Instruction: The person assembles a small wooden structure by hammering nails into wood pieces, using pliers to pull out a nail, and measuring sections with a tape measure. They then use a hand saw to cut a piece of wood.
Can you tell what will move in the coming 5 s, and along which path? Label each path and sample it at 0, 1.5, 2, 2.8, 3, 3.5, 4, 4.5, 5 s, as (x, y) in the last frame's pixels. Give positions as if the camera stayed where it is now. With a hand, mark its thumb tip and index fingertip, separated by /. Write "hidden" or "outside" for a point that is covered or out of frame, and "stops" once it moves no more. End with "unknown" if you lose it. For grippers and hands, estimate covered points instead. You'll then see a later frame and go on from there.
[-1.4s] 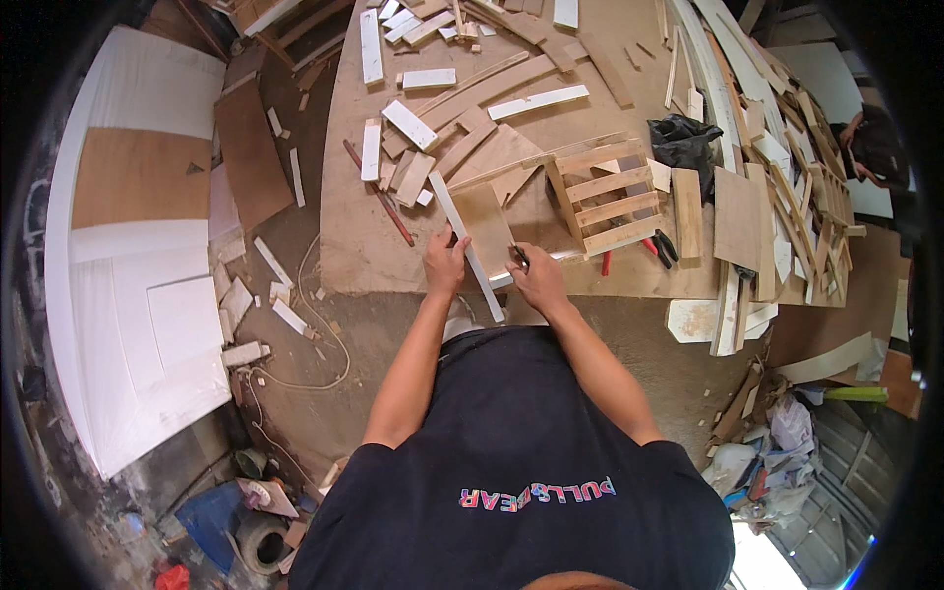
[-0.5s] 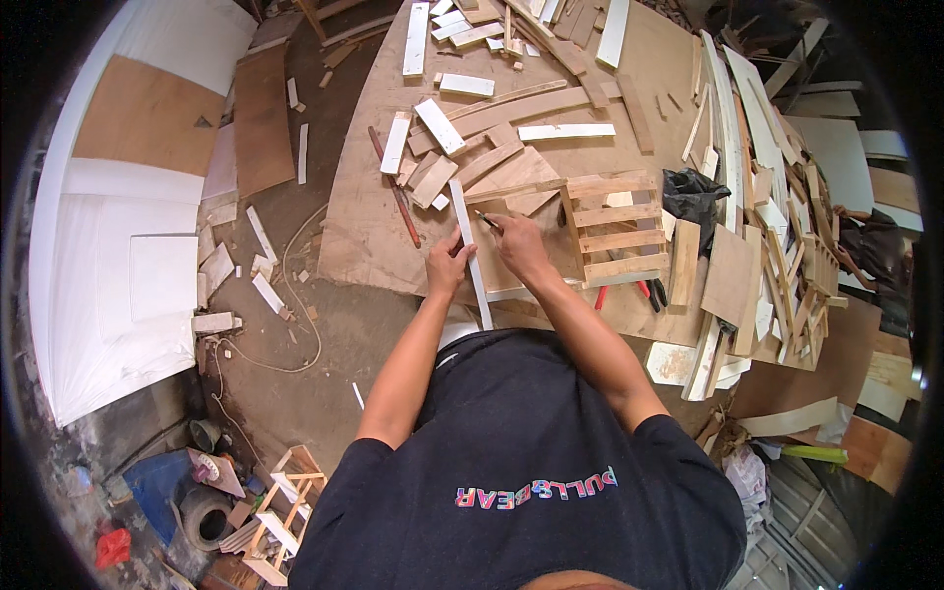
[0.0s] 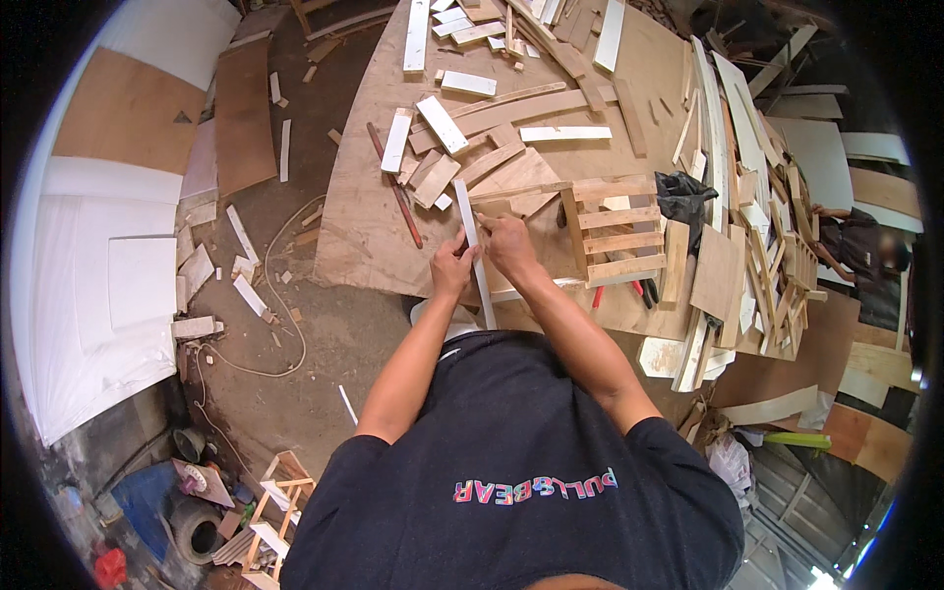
slatted wooden structure: (568, 236) (568, 236) (576, 236) (613, 182) (617, 180) (614, 178) (596, 191) (524, 219) (536, 209)
long white wood strip: (475, 254) (436, 237) stops
dark pencil: (484, 223) (521, 277) (558, 265) (633, 260) (636, 259) hidden hidden hidden hidden
left hand: (476, 247)/(463, 226) (447, 237)/(435, 215) (491, 263)/(487, 252) (551, 238)/(544, 230) (566, 238)/(559, 239) (538, 178)/(512, 163) (526, 237)/(515, 225) (491, 293)/(474, 274) (531, 280)/(506, 268)
right hand: (483, 228)/(480, 216) (524, 296)/(531, 275) (559, 283)/(564, 266) (628, 278)/(636, 263) (633, 276)/(646, 261) (609, 239)/(618, 225) (597, 255)/(615, 233) (565, 269)/(580, 241) (592, 294)/(602, 274)

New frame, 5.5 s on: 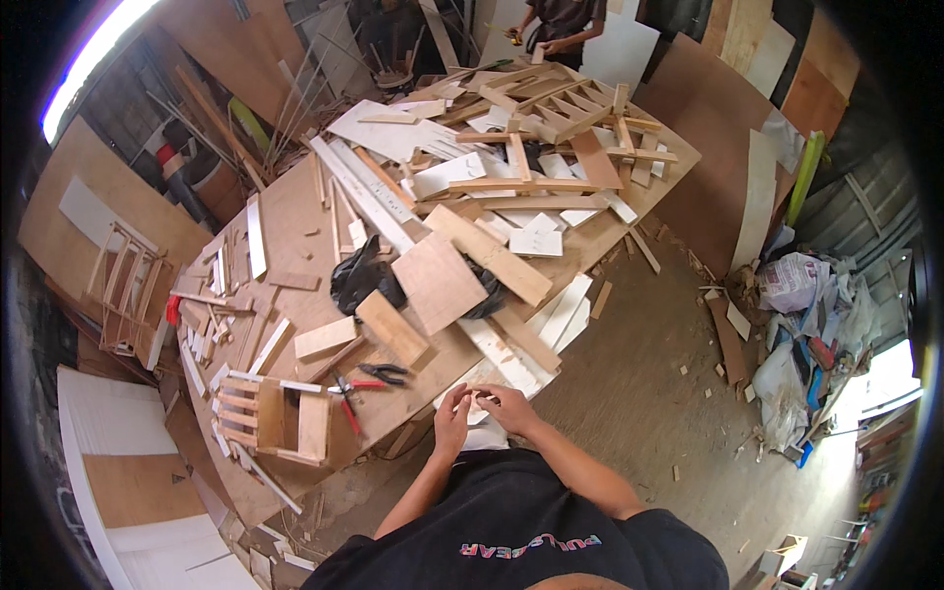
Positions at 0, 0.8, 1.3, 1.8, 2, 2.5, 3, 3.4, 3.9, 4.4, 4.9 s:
green-handled hand saw: hidden hidden (496, 58) (496, 58) (496, 58) (496, 58) (480, 67) (541, 23) (635, 79) (670, 152) (636, 282)
left hand: (467, 397)/(463, 385) (603, 260)/(603, 257) (628, 205)/(625, 205) (577, 113)/(570, 111) (554, 96)/(548, 94) (535, 108)/(524, 105) (541, 106)/(526, 104) (540, 107)/(527, 106) (630, 179)/(627, 178) (625, 333)/(623, 330) (567, 453)/(563, 445)
right hand: (478, 400)/(475, 387) (658, 285)/(652, 283) (669, 187)/(662, 187) (627, 106)/(619, 105) (592, 77)/(586, 77) (514, 67)/(512, 64) (500, 72)/(499, 71) (547, 39)/(549, 42) (663, 114)/(661, 117) (687, 188)/(685, 193) (656, 298)/(657, 303)

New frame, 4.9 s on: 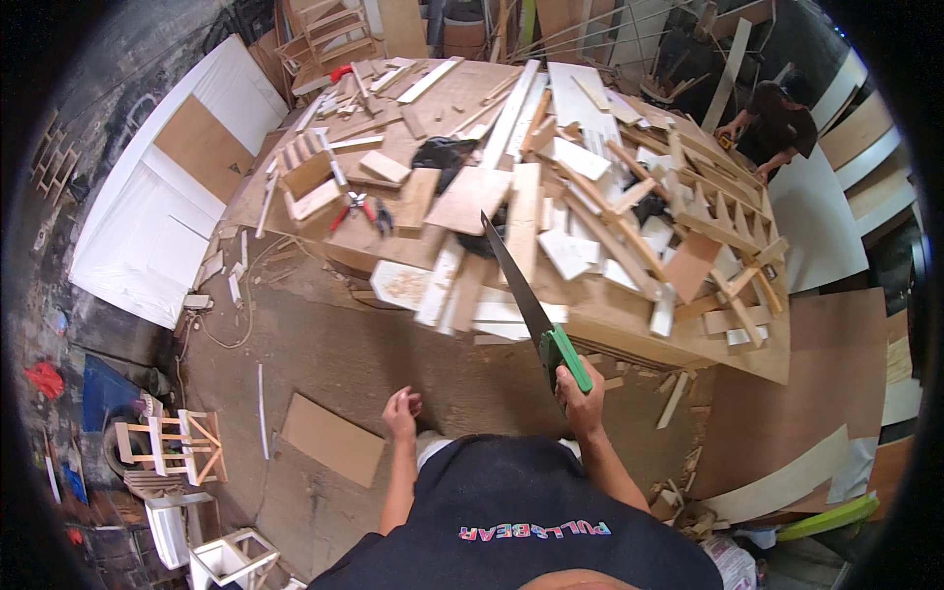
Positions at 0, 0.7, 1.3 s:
green-handled hand saw: (535, 310) (337, 214) (321, 191)
left hand: (402, 394)/(409, 389) (297, 271)/(303, 266) (288, 218)/(302, 196)
right hand: (561, 369)/(560, 376) (365, 264)/(366, 271) (320, 225)/(330, 219)

